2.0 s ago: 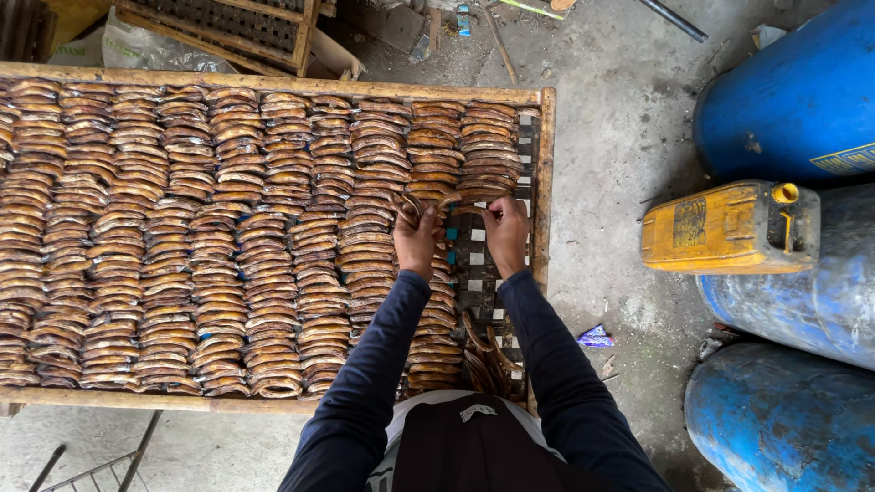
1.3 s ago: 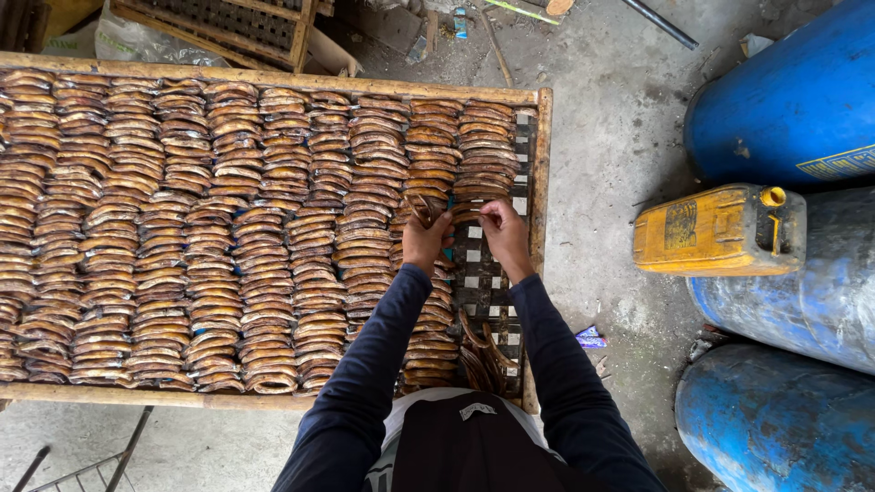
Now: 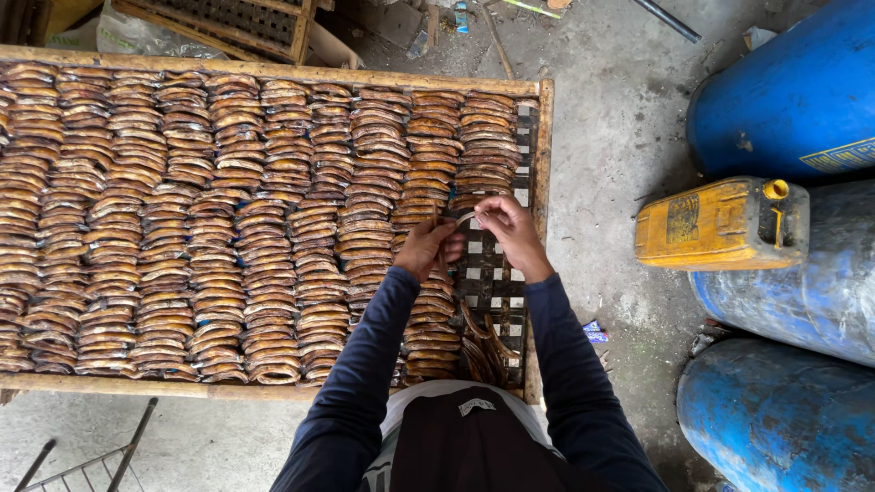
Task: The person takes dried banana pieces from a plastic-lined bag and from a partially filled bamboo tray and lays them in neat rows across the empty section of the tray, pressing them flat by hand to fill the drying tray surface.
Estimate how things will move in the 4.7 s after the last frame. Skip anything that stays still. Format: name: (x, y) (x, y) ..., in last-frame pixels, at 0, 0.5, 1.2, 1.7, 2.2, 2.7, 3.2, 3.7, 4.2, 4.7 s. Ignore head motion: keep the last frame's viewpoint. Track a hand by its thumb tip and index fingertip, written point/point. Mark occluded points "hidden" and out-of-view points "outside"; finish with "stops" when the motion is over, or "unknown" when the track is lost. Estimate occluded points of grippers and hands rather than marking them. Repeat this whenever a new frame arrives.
small bunch of dried banana pieces: (440, 235) (443, 201) (442, 214) (430, 222) (443, 200) (447, 219) (468, 248) (470, 223) (465, 229) (465, 229)
left hand: (448, 221)/(456, 224) (453, 209)/(446, 205) (434, 201)/(461, 198) (450, 232)/(450, 226) (453, 216)/(443, 210) (430, 221)/(461, 212) (460, 247)/(459, 236) (462, 229)/(458, 226) (444, 255)/(441, 248) (442, 333)/(443, 325)
right hand: (480, 216)/(479, 209) (488, 212)/(491, 209) (449, 238)/(456, 217) (483, 232)/(486, 226) (489, 218)/(493, 216) (456, 239)/(463, 222) (485, 250)/(479, 235) (485, 229)/(487, 228) (480, 293)/(483, 281) (468, 361)/(470, 330)

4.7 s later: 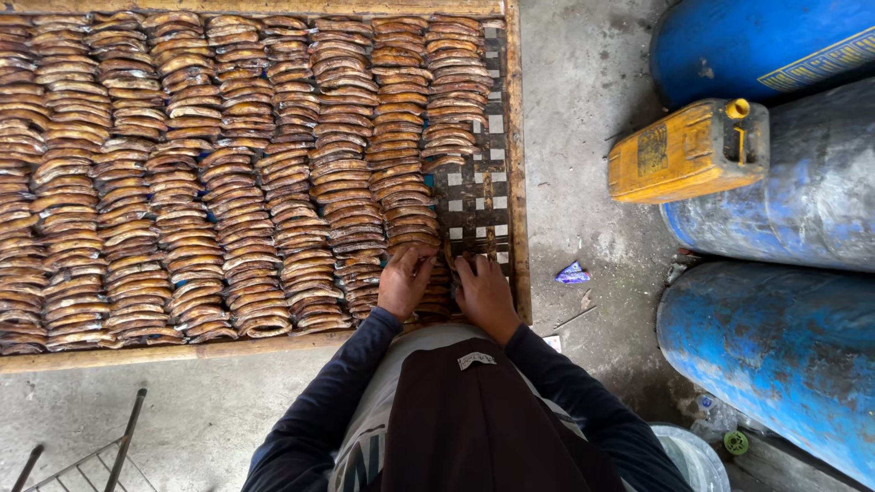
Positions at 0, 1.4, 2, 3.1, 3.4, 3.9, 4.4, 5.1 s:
bunch of dark dried banana pieces: (458, 277) (482, 256) (498, 262) (408, 301) (395, 310) (401, 282) (428, 221) (407, 247)
thin dried banana piece: hidden (479, 236) (502, 223) (512, 118) (501, 58) (490, 46) stops
slim brown dried banana piece: hidden hidden hidden hidden hidden hidden (469, 222) (471, 95)
left hand: (431, 259)/(431, 252) (500, 270)/(485, 247) (499, 283)/(489, 263) (425, 310)/(414, 295) (410, 315)/(397, 306) (411, 283)/(406, 272) (448, 219)/(435, 207) (425, 248)/(410, 235)
right hand: (460, 288)/(459, 256) (501, 243)/(492, 237) (521, 227)/(514, 220) (521, 101)/(525, 86) (497, 27)/(496, 24) (483, 22)/(485, 16) (453, 200)/(449, 191) (478, 86)/(478, 82)

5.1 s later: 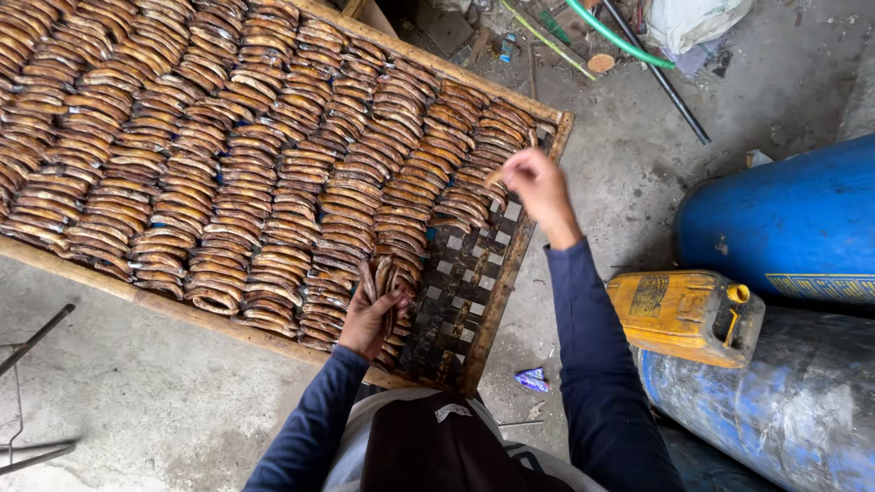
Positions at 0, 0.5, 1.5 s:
bunch of dark dried banana pieces: (381, 284) (358, 299) (395, 278)
slim brown dried banana piece: (495, 178) (540, 148) (528, 162)
left hand: (396, 293)/(388, 275) (372, 305)/(367, 291) (404, 289)/(405, 278)
right hand: (506, 173)/(507, 169) (543, 156)/(551, 154) (421, 282)/(414, 262)

